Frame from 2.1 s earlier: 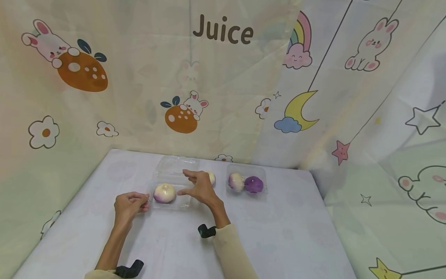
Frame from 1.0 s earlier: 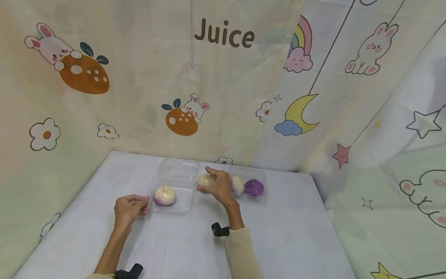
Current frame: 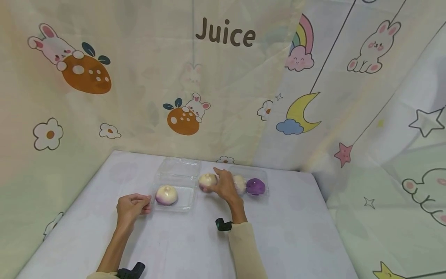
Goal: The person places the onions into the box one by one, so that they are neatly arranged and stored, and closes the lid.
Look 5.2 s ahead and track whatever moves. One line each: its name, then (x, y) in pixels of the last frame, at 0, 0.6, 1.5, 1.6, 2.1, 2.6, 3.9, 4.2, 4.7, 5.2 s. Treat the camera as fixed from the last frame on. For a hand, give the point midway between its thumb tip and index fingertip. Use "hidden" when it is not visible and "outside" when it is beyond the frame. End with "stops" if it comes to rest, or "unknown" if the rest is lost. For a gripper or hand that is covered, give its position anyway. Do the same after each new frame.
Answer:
white and purple onion: (208, 182) (208, 182) (208, 182) (208, 182) (208, 181) (209, 179) (206, 180) (205, 180) (203, 180) (197, 182)
right hand: (210, 179) (210, 180) (210, 182) (210, 182) (208, 182) (210, 179) (208, 181) (207, 181) (204, 181) (198, 183)

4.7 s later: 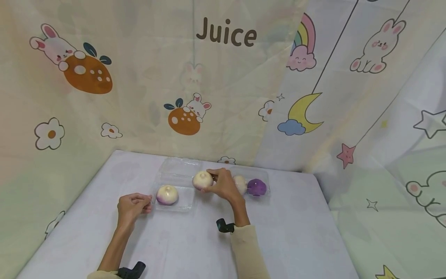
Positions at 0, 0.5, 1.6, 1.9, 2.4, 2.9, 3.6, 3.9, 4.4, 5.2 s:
white and purple onion: (203, 181) (197, 182) (188, 187) (186, 190) (185, 192) (184, 193) stops
right hand: (205, 182) (198, 184) (188, 188) (187, 191) (186, 192) (184, 193) (186, 202) stops

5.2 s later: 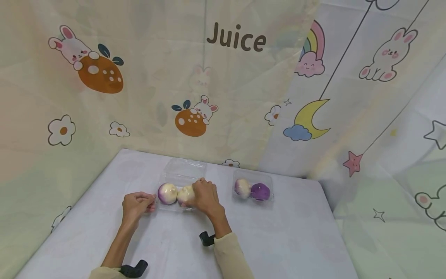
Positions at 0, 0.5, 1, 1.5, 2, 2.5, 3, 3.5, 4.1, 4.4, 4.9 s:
right hand: (189, 203) (188, 202) (190, 184) (203, 172) (206, 173) (206, 172) (207, 170) (208, 167) (205, 171) (202, 175) (199, 183)

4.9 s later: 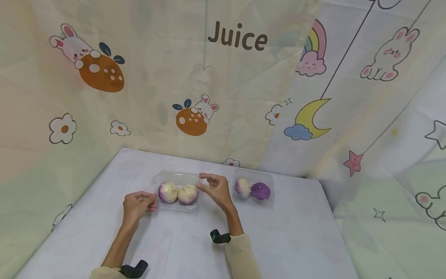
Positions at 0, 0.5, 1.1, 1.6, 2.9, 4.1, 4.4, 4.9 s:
white and purple onion: (187, 195) (187, 195) (187, 195) (187, 195) (187, 195) (190, 191) (193, 188) (195, 182)
clear plastic clamshell box: (178, 192) (178, 191) (178, 192) (178, 192) (179, 191) (181, 190) (184, 186) (186, 180)
left hand: (155, 198) (152, 197) (154, 201) (154, 202) (155, 205) (157, 202) (161, 197) (164, 189)
right hand: (199, 182) (198, 186) (197, 191) (208, 182) (197, 209) (198, 207) (200, 204) (201, 196)

